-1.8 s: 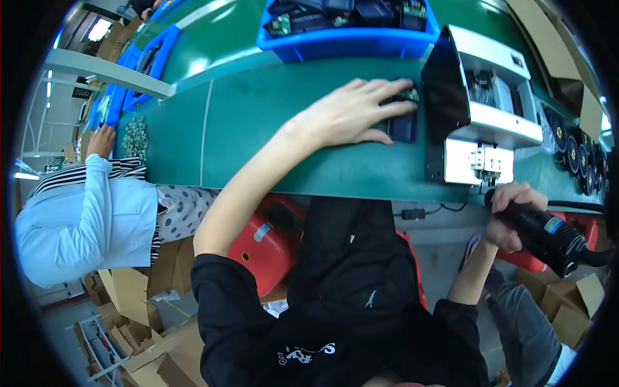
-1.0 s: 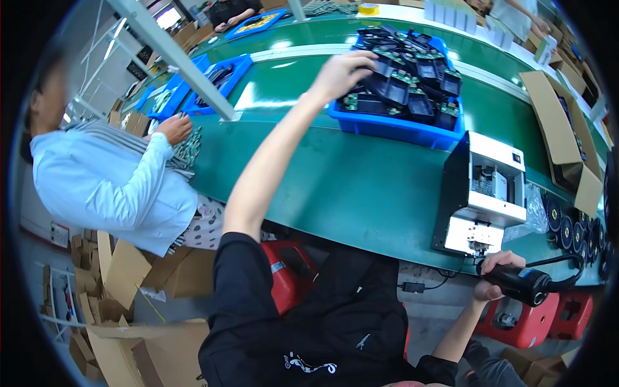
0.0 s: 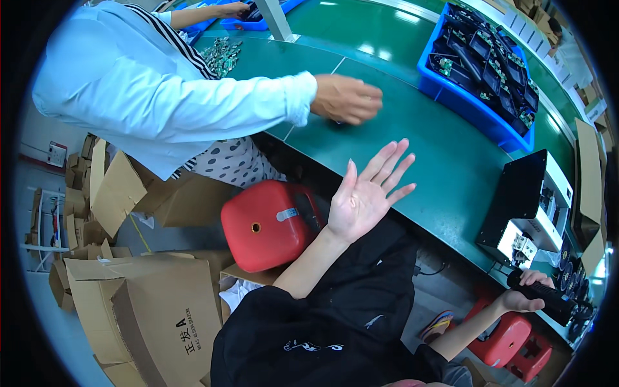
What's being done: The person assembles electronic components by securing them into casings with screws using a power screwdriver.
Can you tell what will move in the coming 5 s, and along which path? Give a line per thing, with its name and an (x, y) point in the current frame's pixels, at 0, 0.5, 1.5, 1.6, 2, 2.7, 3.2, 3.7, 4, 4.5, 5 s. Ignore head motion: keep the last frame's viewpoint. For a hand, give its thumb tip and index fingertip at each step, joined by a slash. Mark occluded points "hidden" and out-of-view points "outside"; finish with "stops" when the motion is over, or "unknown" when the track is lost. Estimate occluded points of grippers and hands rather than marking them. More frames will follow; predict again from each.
black power screwdriver: (544, 296) (541, 298) (556, 324) (561, 318) (567, 296) (543, 290) (531, 271) (529, 267) (528, 265) (530, 250) (531, 260)
dark casing with circuit board: hidden (358, 103) (437, 224) (446, 236) (455, 250) stops
right hand: (541, 307)/(541, 280) (541, 310)/(542, 282) (547, 361)/(560, 307) (549, 361)/(565, 299) (555, 334)/(564, 269) (524, 349)/(539, 265) (506, 321)/(514, 245) unknown

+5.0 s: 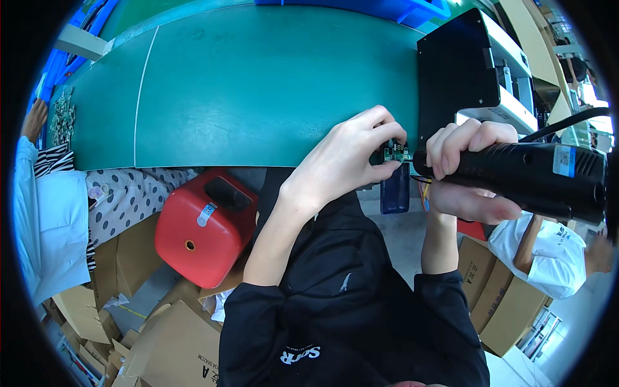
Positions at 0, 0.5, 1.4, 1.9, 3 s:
black power screwdriver: (517, 176) (514, 179) (522, 190) (524, 187) (568, 193)
dark casing with circuit board: (395, 178) (391, 178) (375, 86) (368, 75) (368, 75)
dark casing with circuit board: hidden hidden (132, 85) (141, 81) (358, 174)
left hand: (396, 165)/(401, 143) (392, 164)/(400, 142) (372, 70)/(372, 49) (148, 73)/(157, 48) (356, 159)/(360, 137)
right hand: (509, 263)/(477, 144) (509, 240)/(467, 138) (525, 214)/(511, 164) (527, 211)/(511, 161) (580, 240)/(556, 161)

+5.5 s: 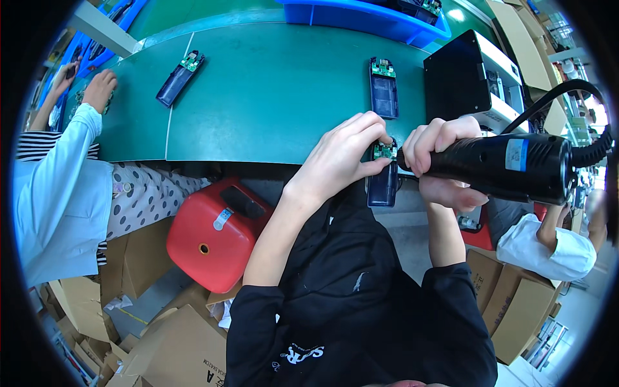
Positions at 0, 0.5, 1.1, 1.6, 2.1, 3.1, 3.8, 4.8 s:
black power screwdriver: (491, 165) (491, 161) (504, 190) (505, 190) (503, 189) (499, 185) (566, 196) (521, 168)
dark casing with circuit board: (382, 173) (382, 174) (372, 178) (364, 176) (321, 97) (373, 66) stops
dark casing with circuit board: (181, 78) (181, 78) (181, 78) (181, 78) (181, 78) (181, 78) (287, 117) (385, 169)
left hand: (383, 163)/(383, 143) (382, 162)/(381, 143) (378, 168)/(390, 141) (381, 170)/(384, 134) (330, 90)/(330, 65) (224, 52)/(234, 27) (286, 107)/(285, 81) (383, 157)/(381, 136)
right hand: (485, 231)/(439, 143) (481, 207)/(430, 134) (499, 236)/(478, 162) (495, 237)/(476, 163) (493, 231)/(474, 162) (494, 216)/(473, 159) (575, 230)/(554, 168) (521, 233)/(474, 137)

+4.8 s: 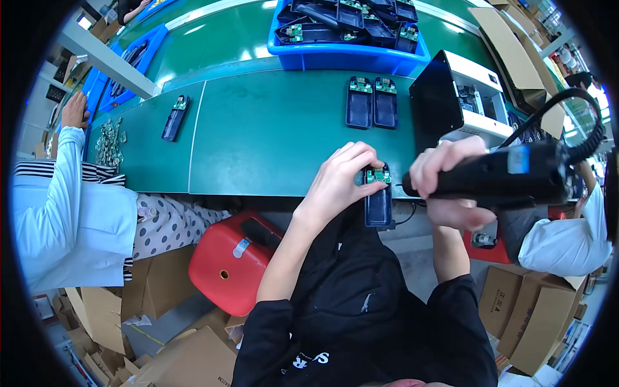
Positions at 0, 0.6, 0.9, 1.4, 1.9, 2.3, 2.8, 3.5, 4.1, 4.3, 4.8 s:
black power screwdriver: (491, 177) (467, 166) (465, 163) (466, 163) (462, 163) (480, 188) (473, 194) (471, 194) (555, 209) (555, 189) (544, 188)
dark casing with circuit board: (377, 195) (379, 197) (379, 196) (379, 196) (379, 196) (370, 201) (326, 110) (343, 96) stops
dark casing with circuit board: hidden hidden hidden hidden hidden hidden (216, 125) (216, 126) (295, 172) (351, 192) (375, 199)
left hand: (379, 185)/(375, 166) (379, 186)/(375, 169) (379, 186)/(374, 168) (380, 188)/(376, 169) (384, 187)/(378, 169) (373, 187)/(372, 168) (325, 97)/(323, 82) (212, 114)/(218, 98) (295, 162)/(294, 142) (349, 180)/(351, 162) (374, 190)/(373, 173)
right hand: (495, 239)/(447, 157) (463, 214)/(421, 149) (458, 209)/(419, 149) (451, 213)/(412, 151) (450, 207)/(410, 153) (472, 243)/(435, 171) (445, 221)/(437, 177) (455, 232)/(434, 176) (565, 253)/(544, 184) (567, 222)/(539, 163) (557, 220)/(527, 168)

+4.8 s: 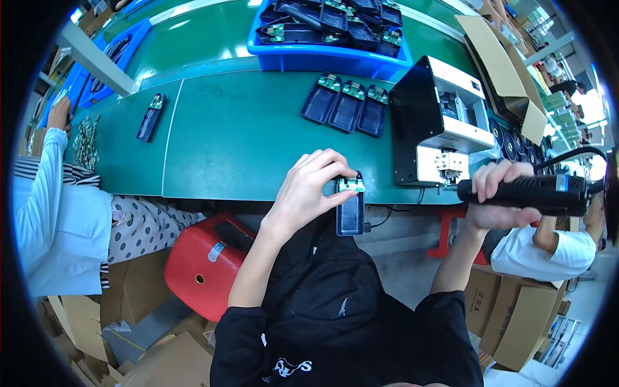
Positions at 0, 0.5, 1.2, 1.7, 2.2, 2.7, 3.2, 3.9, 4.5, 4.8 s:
black power screwdriver: (524, 193) (470, 189) (451, 186) (453, 190) (452, 192) (456, 193) (449, 187) (410, 188) (439, 226) (524, 230)
dark casing with circuit board: (350, 203) (357, 207) (358, 207) (358, 208) (359, 207) (359, 208) (356, 208) (273, 106) (298, 107) (298, 107)
dark casing with circuit board: hidden hidden hidden hidden (190, 122) (190, 122) (190, 122) (190, 122) (193, 123) (210, 150)
left hand: (349, 194)/(349, 177) (357, 197)/(358, 182) (359, 198)/(359, 181) (357, 197)/(358, 182) (361, 199)/(362, 181) (359, 200)/(361, 182) (361, 200)/(360, 181) (288, 96)/(285, 81) (197, 111)/(206, 88) (206, 140)/(214, 116)
right hand: (538, 224)/(507, 174) (479, 255)/(431, 174) (449, 246)/(404, 172) (450, 255)/(404, 176) (446, 248)/(404, 177) (456, 248)/(412, 179) (442, 240)/(402, 175) (392, 225)/(379, 183) (430, 255)/(414, 216) (532, 270)/(509, 216)

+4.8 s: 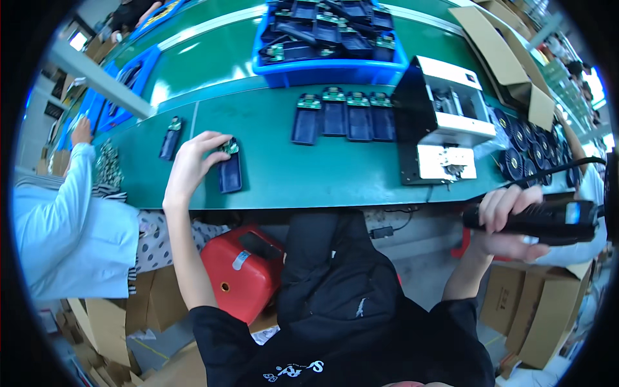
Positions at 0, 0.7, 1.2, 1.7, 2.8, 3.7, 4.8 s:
black power screwdriver: (532, 220) (531, 172) (491, 181) (461, 178) (454, 190) (470, 204) (541, 202)
dark casing with circuit board: (229, 165) (342, 196) (377, 211) (379, 211) hidden (337, 114) (337, 114)
dark casing with circuit board: hidden hidden hidden hidden (211, 142) (211, 142) (253, 172)
left hand: (225, 157)/(230, 135) (336, 186)/(339, 167) (374, 202)/(374, 187) (375, 202)/(372, 188) unknown
right hand: (543, 260)/(516, 207) (545, 196)/(506, 150) (503, 237)/(454, 171) (455, 229)/(412, 169) (444, 243)/(409, 181) (480, 236)/(443, 197) (557, 231)/(524, 183)

